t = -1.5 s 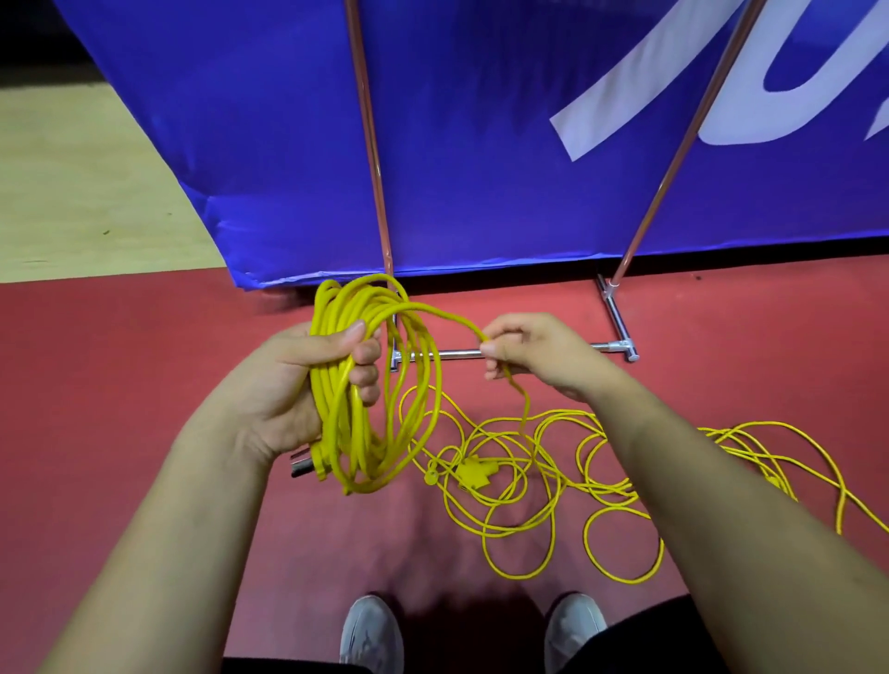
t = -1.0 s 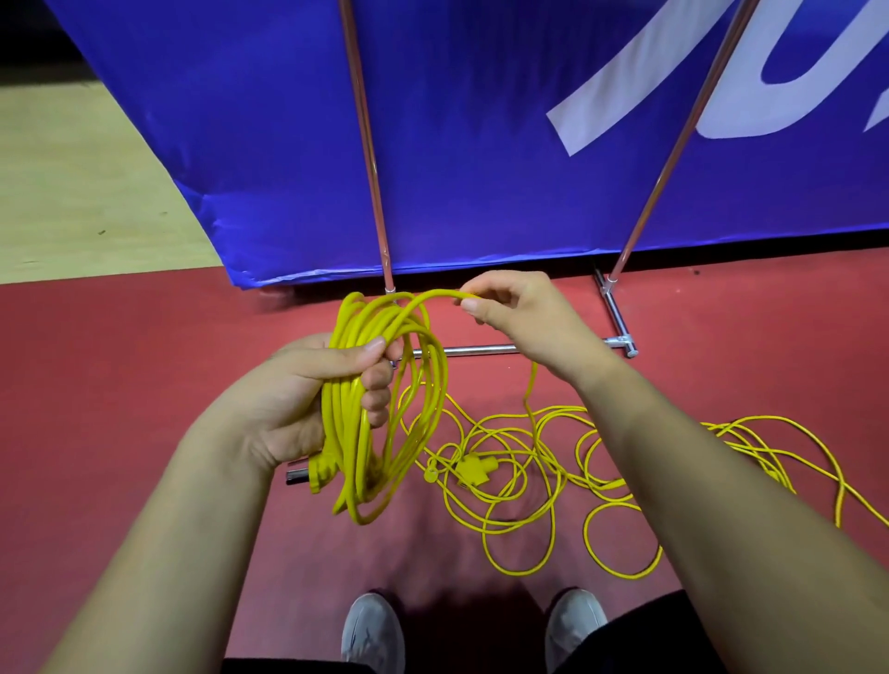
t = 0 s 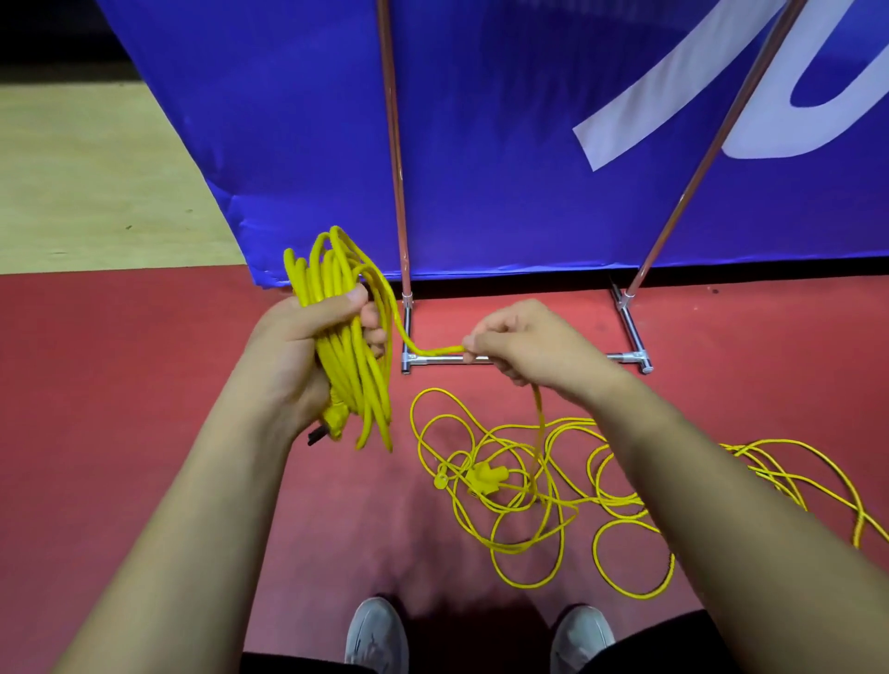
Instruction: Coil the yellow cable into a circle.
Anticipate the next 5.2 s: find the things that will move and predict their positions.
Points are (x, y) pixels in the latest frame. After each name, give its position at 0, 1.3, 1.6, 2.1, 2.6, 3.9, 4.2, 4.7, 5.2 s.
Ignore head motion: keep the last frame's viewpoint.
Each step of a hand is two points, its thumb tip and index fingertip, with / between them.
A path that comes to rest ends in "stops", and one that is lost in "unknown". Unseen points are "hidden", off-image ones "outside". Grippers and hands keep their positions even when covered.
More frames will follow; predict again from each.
yellow extension cable: (347, 341) (402, 414) (398, 406) (409, 409) (396, 411) (355, 352) (336, 348) (381, 377) (399, 416)
left hand: (370, 295)/(375, 296) (437, 352)/(448, 368) (440, 354)/(459, 343) (445, 353)/(451, 351) (424, 364)/(447, 358) (371, 298)/(385, 289) (376, 315)/(381, 313) (404, 333)/(418, 332) (432, 378)/(451, 380)
right hand: (465, 340)/(468, 363) (458, 317)/(468, 346) (496, 325)/(493, 330) (462, 320)/(463, 335) (492, 326)/(485, 321) (490, 381)/(492, 392) (453, 374)/(466, 395) (490, 363)/(499, 363) (468, 342)/(484, 357)

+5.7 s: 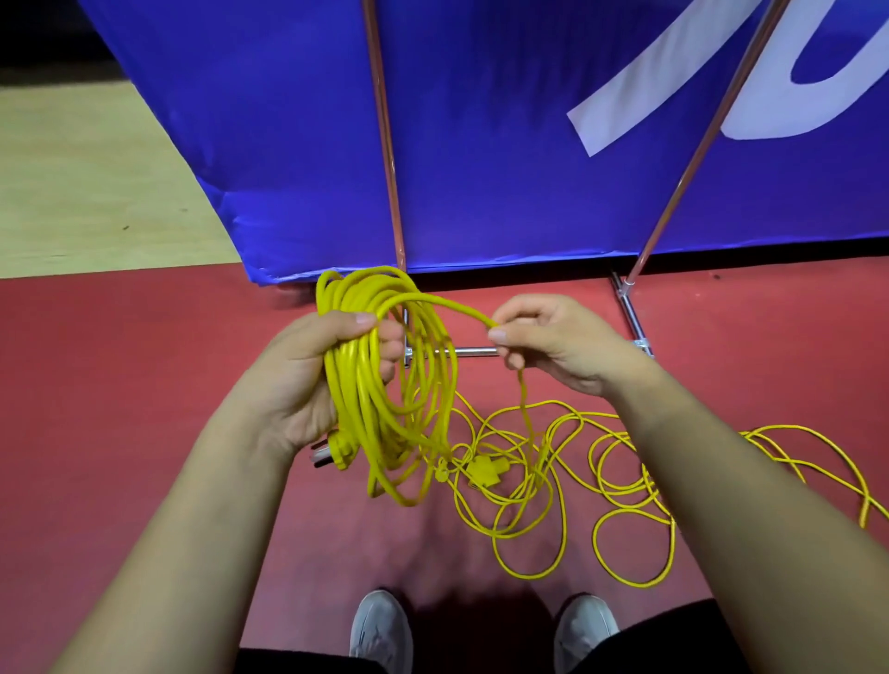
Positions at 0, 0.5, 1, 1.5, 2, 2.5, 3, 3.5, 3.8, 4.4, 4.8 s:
yellow extension cable: (368, 382) (372, 399) (378, 393) (378, 413) (360, 382) (328, 365) (340, 376) (350, 393) (361, 387) (337, 357) (330, 362)
left hand: (386, 328)/(399, 338) (391, 357)/(432, 344) (407, 346)/(411, 345) (396, 346)/(422, 362) (373, 309)/(387, 317) (334, 298)/(340, 302) (361, 298)/(359, 303) (373, 331)/(383, 330) (398, 350)/(396, 351) (310, 283)/(328, 281) (324, 284)/(343, 282)
right hand: (488, 341)/(491, 333) (467, 312)/(477, 336) (467, 371)/(471, 372) (473, 321)/(464, 318) (473, 389)/(465, 380) (521, 274)/(513, 280) (543, 247)/(538, 255) (541, 277)/(550, 252) (529, 299)/(535, 287) (483, 332)/(479, 338) (469, 411)/(477, 419)

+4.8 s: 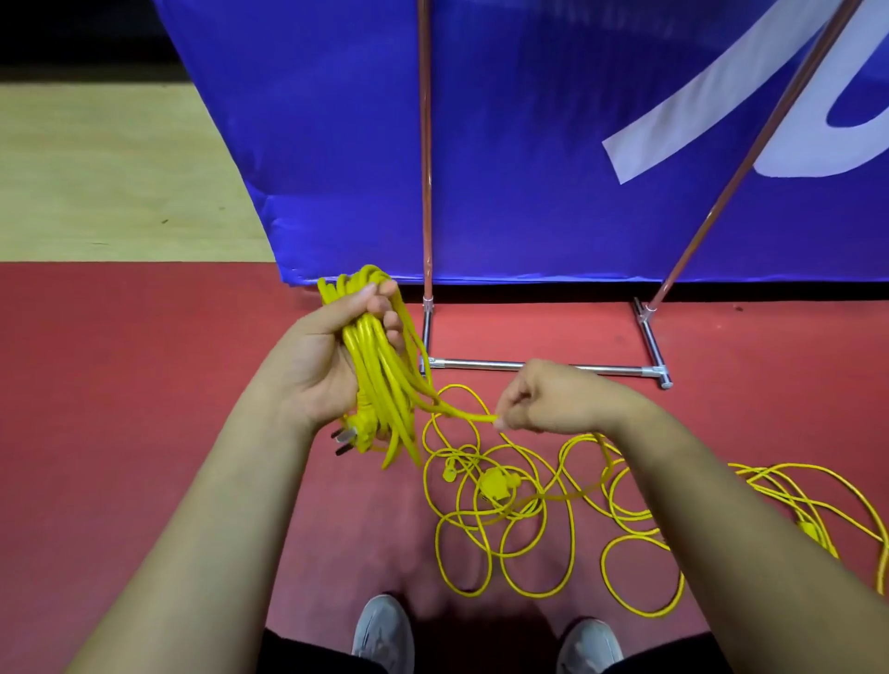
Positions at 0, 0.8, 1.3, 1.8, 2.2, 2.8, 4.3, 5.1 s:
yellow extension cable: (375, 364) (401, 411) (405, 393) (403, 415) (418, 422) (409, 425) (403, 363) (434, 355)
left hand: (385, 291)/(398, 291) (441, 375)/(461, 368) (447, 335)/(439, 335) (441, 380)/(462, 369) (461, 388)/(469, 393) (451, 383)/(451, 390) (422, 312)/(433, 299) (482, 372)/(475, 377)
right hand: (498, 422)/(506, 431) (520, 330)/(513, 335) (480, 362)/(486, 370) (522, 326)/(511, 339) (497, 350)/(486, 364) (532, 331)/(528, 330) (530, 416)/(531, 416) (493, 408)/(499, 430)

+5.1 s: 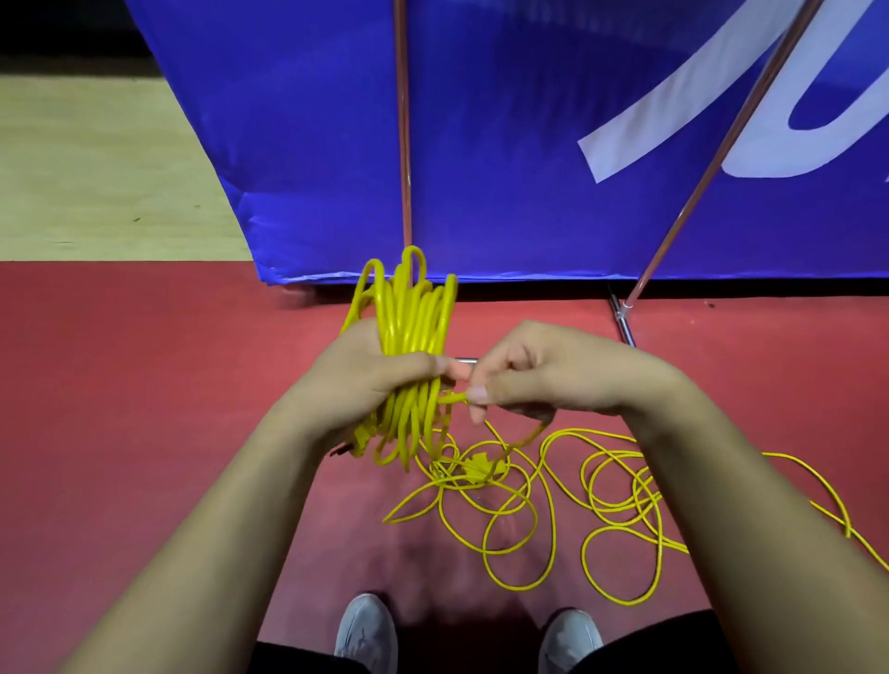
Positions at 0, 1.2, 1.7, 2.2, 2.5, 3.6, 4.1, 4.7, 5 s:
yellow extension cable: (410, 347) (376, 382) (363, 374) (352, 358) (342, 344) (412, 418) (388, 426) (393, 410) (399, 425)
left hand: (457, 363)/(451, 369) (424, 360)/(426, 354) (402, 334)/(402, 337) (376, 309)/(381, 315) (359, 294)/(363, 296) (456, 378)/(460, 386) (451, 400)/(447, 395) (434, 367)/(430, 370) (443, 367)/(444, 388)
right hand: (468, 398)/(474, 421) (513, 330)/(519, 361) (527, 327)/(548, 319) (516, 357)/(505, 359) (510, 372)/(502, 383) (466, 364)/(471, 371) (502, 333)/(503, 336) (497, 356)/(504, 357) (471, 363)/(476, 358)

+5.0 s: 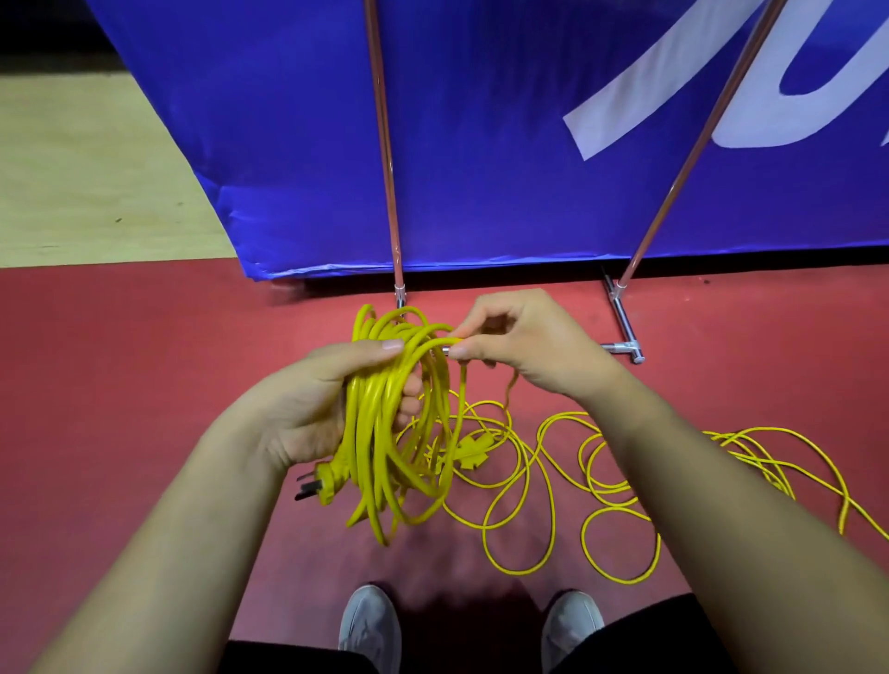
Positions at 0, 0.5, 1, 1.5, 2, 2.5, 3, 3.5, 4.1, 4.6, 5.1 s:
yellow extension cable: (378, 420) (375, 401) (393, 418) (347, 361) (347, 358) (378, 389) (372, 410) (349, 393) (359, 426) (356, 411) (353, 425)
left hand: (417, 358)/(422, 380) (399, 365)/(401, 366) (425, 370)/(442, 370) (358, 318)/(371, 298) (388, 328)/(396, 326) (392, 321)/(407, 311) (401, 373)/(433, 367) (363, 332)/(373, 335) (394, 371)/(407, 368) (375, 336)/(388, 339) (411, 387)/(389, 386)
right hand: (452, 353)/(457, 347) (481, 373)/(483, 371) (489, 318)/(488, 320) (497, 359)/(504, 364) (464, 364)/(472, 385) (477, 331)/(483, 342) (474, 310)/(471, 325) (490, 381)/(493, 385) (438, 316)/(436, 323) (490, 343)/(488, 358) (452, 356)/(442, 312)

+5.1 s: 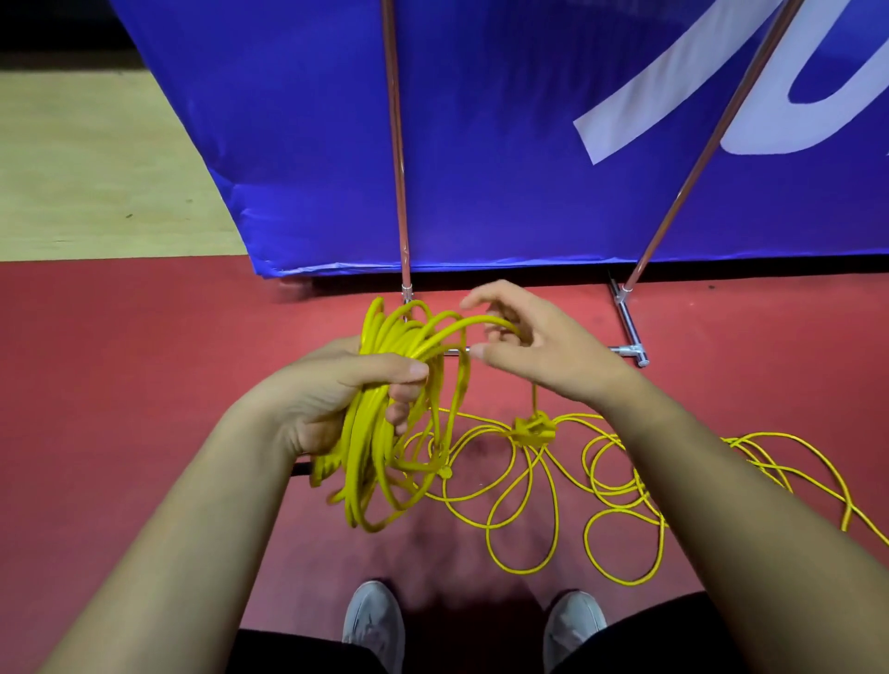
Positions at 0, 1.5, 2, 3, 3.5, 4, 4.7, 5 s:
yellow extension cable: (372, 417) (371, 367) (339, 355) (391, 363) (378, 382) (383, 410) (384, 423) (436, 387)
left hand: (432, 380)/(410, 379) (369, 323)/(358, 316) (347, 308)/(346, 303) (425, 334)/(428, 327) (407, 325)/(396, 334) (430, 368)/(432, 371) (430, 413)/(416, 407) (423, 429)/(426, 409)
right hand: (467, 353)/(458, 310) (504, 361)/(511, 361) (505, 325)/(512, 328) (471, 334)/(480, 359) (486, 390)/(479, 392) (460, 342)/(451, 350) (512, 316)/(505, 330) (486, 322)/(467, 303)

